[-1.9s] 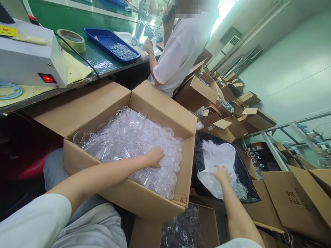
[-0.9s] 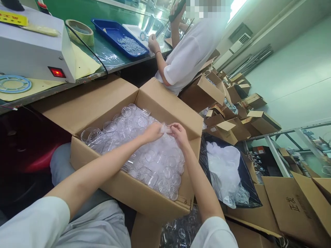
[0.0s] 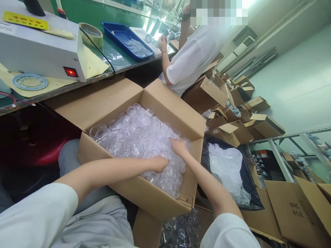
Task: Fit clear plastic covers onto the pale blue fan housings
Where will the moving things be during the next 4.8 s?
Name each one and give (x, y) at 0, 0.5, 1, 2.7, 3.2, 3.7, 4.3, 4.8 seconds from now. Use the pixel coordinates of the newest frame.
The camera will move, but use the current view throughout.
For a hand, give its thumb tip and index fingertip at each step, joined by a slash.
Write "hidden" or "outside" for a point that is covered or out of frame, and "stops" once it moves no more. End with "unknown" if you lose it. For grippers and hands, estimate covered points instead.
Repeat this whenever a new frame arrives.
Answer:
bunch of translucent plastic wrappers: (167, 157) (171, 152) (179, 140) (168, 145) (169, 148) (169, 140) stops
left hand: (168, 169)/(169, 165) (172, 162)/(171, 159) (173, 138)/(171, 135) (168, 133)/(168, 132) (171, 136)/(172, 132) (171, 128)/(173, 126) (163, 131)/(165, 131) (166, 132)/(163, 134)
right hand: (170, 145)/(171, 141) (176, 139)/(177, 136) (189, 133)/(189, 134) (170, 144)/(170, 141) unknown

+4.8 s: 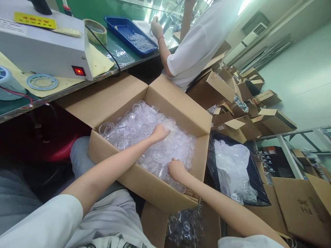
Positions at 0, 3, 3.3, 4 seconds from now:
left hand: (171, 128)/(168, 131) (176, 131)/(176, 130) unknown
right hand: (164, 171)/(166, 169) (188, 145)/(186, 145) (185, 147)/(183, 147) (185, 142)/(186, 138)

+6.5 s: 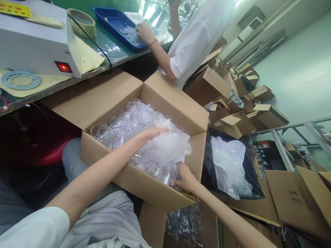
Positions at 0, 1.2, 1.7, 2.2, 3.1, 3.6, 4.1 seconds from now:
bunch of translucent plastic wrappers: (170, 143) (168, 143) (168, 143) (170, 143) (170, 153) (168, 144) (171, 149)
left hand: (169, 134)/(168, 132) (167, 138)/(167, 134) (166, 139)/(166, 137) (166, 140)/(167, 137) (171, 143)/(172, 142) (164, 137)/(166, 135) (169, 143)/(173, 138)
right hand: (174, 185)/(176, 165) (175, 181)/(176, 178) (180, 176)/(180, 180) (187, 164)/(183, 167) (179, 146)/(179, 151) (175, 166)/(176, 165) (189, 141)/(188, 144)

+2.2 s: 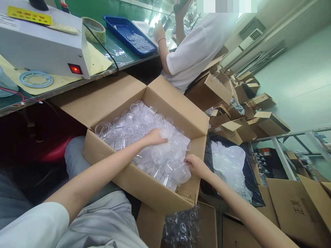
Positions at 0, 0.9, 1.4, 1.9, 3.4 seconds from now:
bunch of translucent plastic wrappers: (170, 145) (170, 154) (169, 145) (171, 150) (169, 146)
left hand: (166, 141)/(167, 138) (171, 144)/(172, 143) (165, 138)/(167, 136) (169, 144)/(173, 139) (171, 141)/(171, 139)
right hand: (186, 166)/(182, 169) (179, 148)/(179, 153) (174, 168)/(176, 167) (188, 143)/(188, 146) (178, 137)/(176, 138)

